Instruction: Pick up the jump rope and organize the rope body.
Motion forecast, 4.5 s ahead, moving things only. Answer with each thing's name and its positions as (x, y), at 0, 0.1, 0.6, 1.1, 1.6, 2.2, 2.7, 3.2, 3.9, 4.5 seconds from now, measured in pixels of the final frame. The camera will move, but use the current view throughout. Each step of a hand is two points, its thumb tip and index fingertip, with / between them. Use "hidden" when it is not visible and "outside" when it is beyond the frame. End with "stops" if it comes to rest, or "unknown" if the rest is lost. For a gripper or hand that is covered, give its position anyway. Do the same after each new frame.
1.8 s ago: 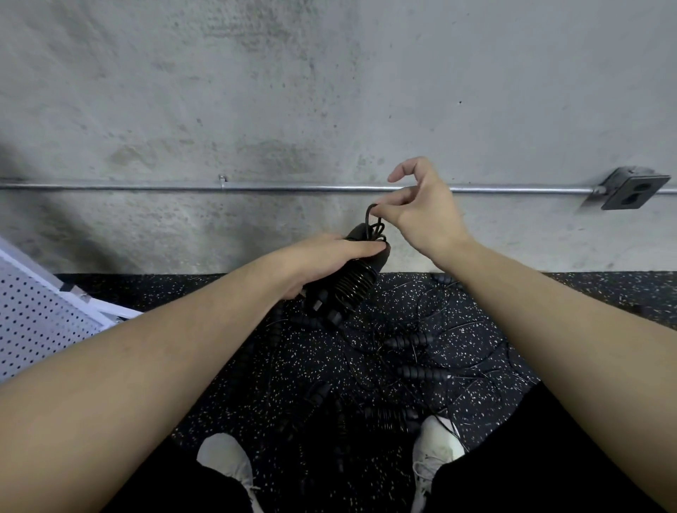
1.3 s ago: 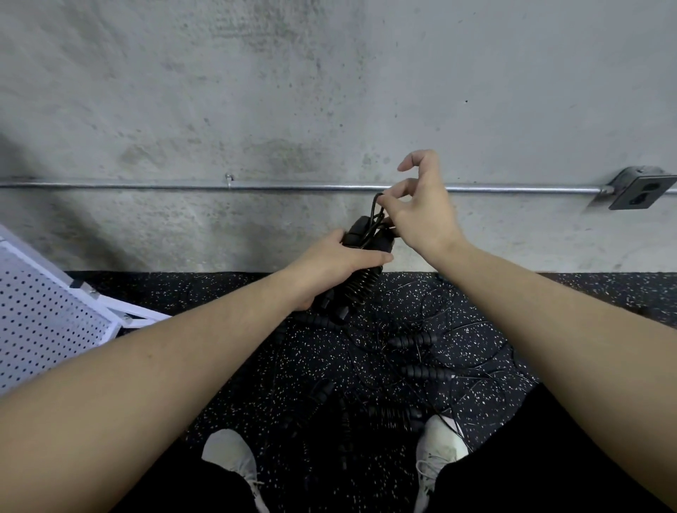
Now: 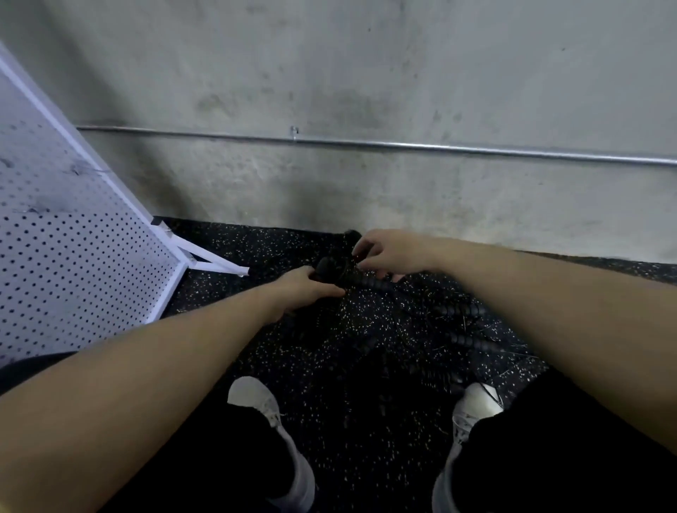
coiled black jump rope: (320, 294) (308, 306) (300, 351) (295, 360) stops
black jump rope with foam handles: (434, 301) (434, 301) (434, 301) (434, 301) (434, 301) (345, 236) (354, 235) (380, 246) (367, 174) (411, 166)
left hand: (346, 291)/(331, 282) (333, 300)/(318, 291) (316, 352)/(297, 336) (305, 308)/(298, 302) (310, 311)/(301, 278) (332, 252)/(327, 254) (351, 199)/(351, 175) (377, 186)/(380, 208) (368, 147)/(366, 167) (378, 177)/(376, 154)
right hand: (358, 263)/(354, 255) (354, 273)/(351, 266) (345, 300)/(343, 296) (341, 291)/(338, 291) (348, 283)/(343, 284) (347, 264)/(351, 242) (351, 197)/(352, 212) (399, 164)/(386, 184) (411, 194)/(419, 216) (417, 197)/(452, 215)

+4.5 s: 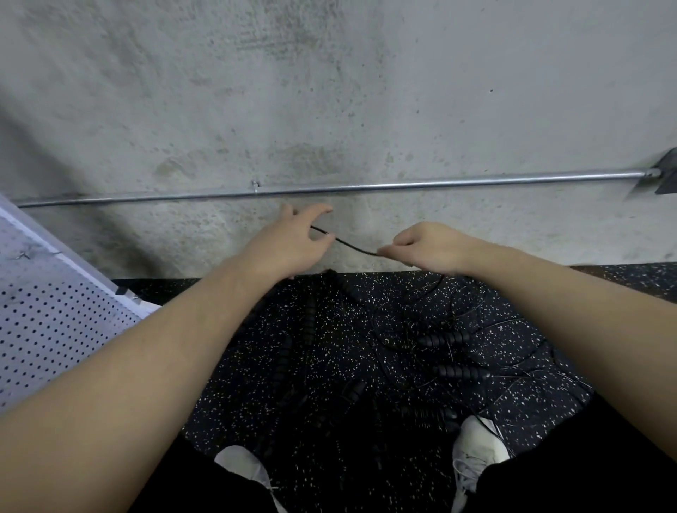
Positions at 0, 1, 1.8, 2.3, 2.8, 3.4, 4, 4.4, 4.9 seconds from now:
black jump rope with foam handles: (344, 245) (335, 279) (305, 264) (351, 263) (302, 269) (323, 268) (324, 270) (317, 268) (326, 267)
left hand: (334, 230)/(331, 205) (337, 259)/(318, 220) (306, 204)/(306, 226) (359, 228)/(357, 247) (305, 224)/(307, 236) (341, 215)/(339, 236) (333, 238)/(348, 224) (328, 203)/(324, 227) (328, 230)/(333, 214)
right hand: (376, 245)/(412, 259) (369, 221)/(407, 234) (372, 227)/(380, 256) (357, 214)/(362, 243) (388, 253)/(388, 269) (364, 247)/(376, 259) (362, 236)/(369, 240) (374, 264)/(384, 272) (376, 233)/(366, 251)

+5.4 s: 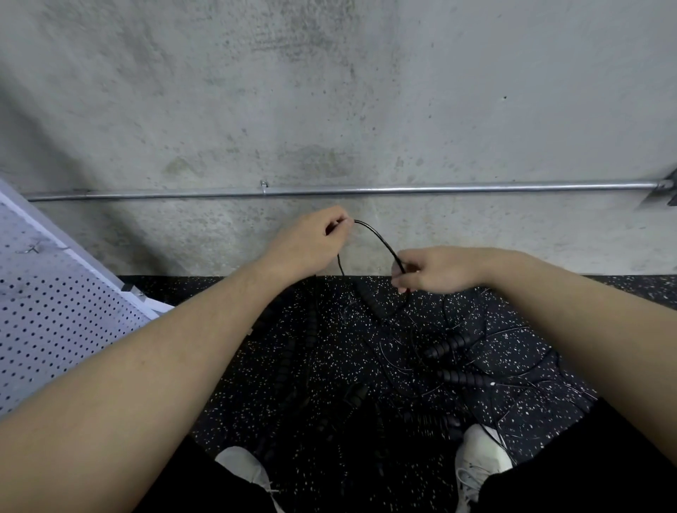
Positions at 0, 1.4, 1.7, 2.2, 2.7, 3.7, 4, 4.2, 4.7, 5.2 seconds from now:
black jump rope with foam handles: (341, 270) (322, 273) (344, 278) (329, 272) (367, 271) (416, 295) (405, 276) (370, 283) (443, 307) (386, 289)
left hand: (348, 218)/(348, 235) (324, 236)/(322, 249) (363, 253)/(364, 237) (339, 198)/(339, 221) (386, 242)/(383, 225) (441, 243)/(428, 259) (411, 206)/(405, 225) (384, 203)/(383, 221) (448, 239)/(447, 229) (381, 201)/(387, 209)
right hand: (392, 279)/(394, 283) (405, 257)/(399, 259) (385, 236)/(389, 238) (399, 254)/(409, 270) (411, 235)/(411, 253) (447, 238)/(432, 248) (447, 242)/(450, 254) (458, 269)/(462, 287) (450, 226)/(448, 249) (476, 279)/(474, 293)

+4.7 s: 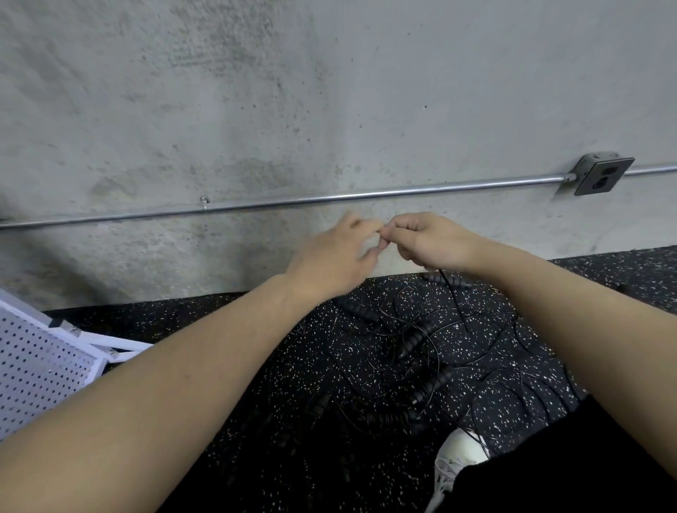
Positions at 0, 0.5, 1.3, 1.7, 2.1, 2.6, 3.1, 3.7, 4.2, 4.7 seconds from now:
black jump rope with foam handles: (381, 307) (328, 295) (338, 293) (410, 294) (431, 300) (397, 316) (410, 324) (421, 333) (420, 316) (434, 329)
left hand: (379, 241)/(379, 232) (316, 210)/(324, 217) (339, 219)/(346, 230) (386, 251)/(381, 259) (446, 292)/(451, 301) (418, 226)/(424, 240) (445, 273)/(442, 260) (457, 273)/(463, 287) (447, 224)/(457, 235) (467, 292)/(468, 310)
right hand: (380, 230)/(380, 251) (410, 277)/(411, 290) (426, 286)/(428, 297) (426, 233)/(419, 244) (447, 202)/(436, 209) (454, 295)/(430, 284) (465, 222)/(462, 244) (491, 198)/(473, 208) (451, 271)/(452, 291) (489, 205)/(483, 222)

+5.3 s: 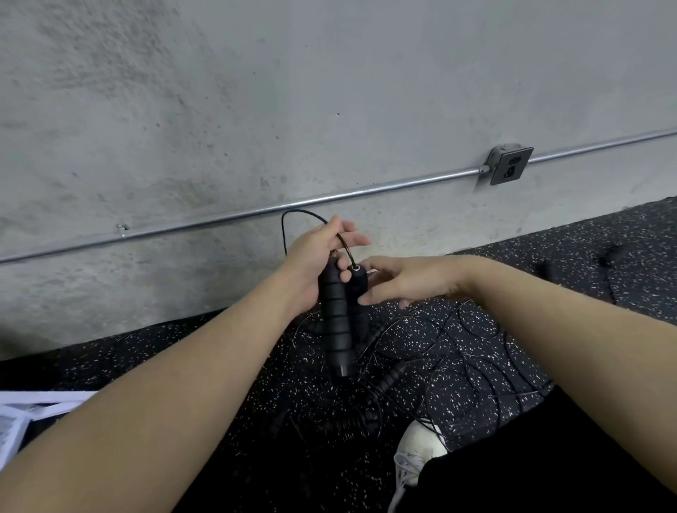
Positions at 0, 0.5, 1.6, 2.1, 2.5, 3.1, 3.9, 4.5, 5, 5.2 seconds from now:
black jump rope with foam handles: (344, 312) (330, 288) (221, 252) (204, 256) (210, 253) (207, 274) (205, 230) (176, 227) (162, 224) (159, 216)
left hand: (341, 221)/(355, 232) (292, 201)/(309, 229) (194, 213)/(227, 217) (193, 234)/(230, 235) (209, 238)/(237, 230) (198, 278)/(235, 242) (200, 238)/(198, 212) (217, 228)/(213, 234) (188, 220)/(194, 224) (183, 213)/(195, 220)
right hand: (359, 299)/(351, 282) (328, 204)/(326, 231) (188, 214)/(201, 218) (191, 206)/(200, 222) (215, 204)/(257, 236) (236, 206)/(274, 252) (268, 184)/(271, 217) (192, 255)/(194, 262) (195, 263)/(212, 285) (200, 257)/(232, 281)

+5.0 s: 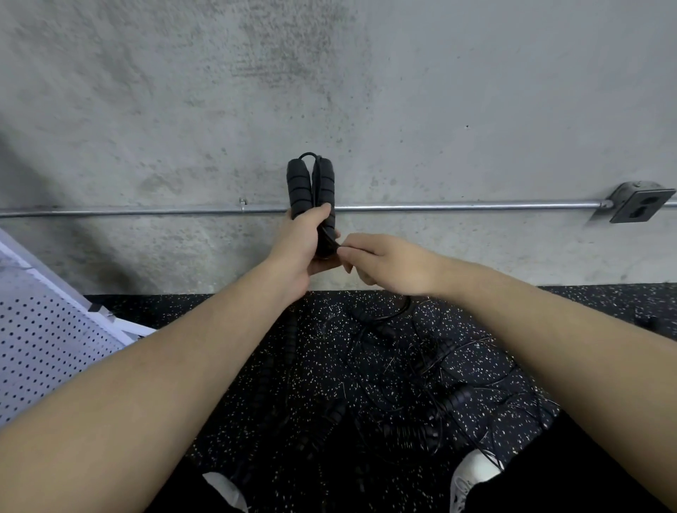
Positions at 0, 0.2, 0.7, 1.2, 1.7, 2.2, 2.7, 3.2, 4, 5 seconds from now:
black jump rope with foam handles: (313, 206) (315, 200) (340, 188) (376, 240) (399, 291) (362, 286) (343, 209) (349, 211) (328, 187) (393, 296)
left hand: (330, 207)/(330, 211) (331, 200)/(336, 208) (345, 198)/(361, 204) (360, 271)/(383, 269) (379, 320)/(380, 287) (365, 298)/(364, 282) (349, 247)/(337, 220) (351, 202)/(372, 225) (314, 188)/(343, 197) (384, 287)/(375, 269)
right hand: (339, 247)/(350, 270) (346, 242)/(370, 270) (381, 236)/(409, 257) (391, 266)/(404, 271) (389, 259)/(393, 261) (342, 259)/(353, 270) (343, 224)/(369, 235) (347, 225)/(373, 256) (351, 239)/(371, 261) (373, 269)/(377, 273)

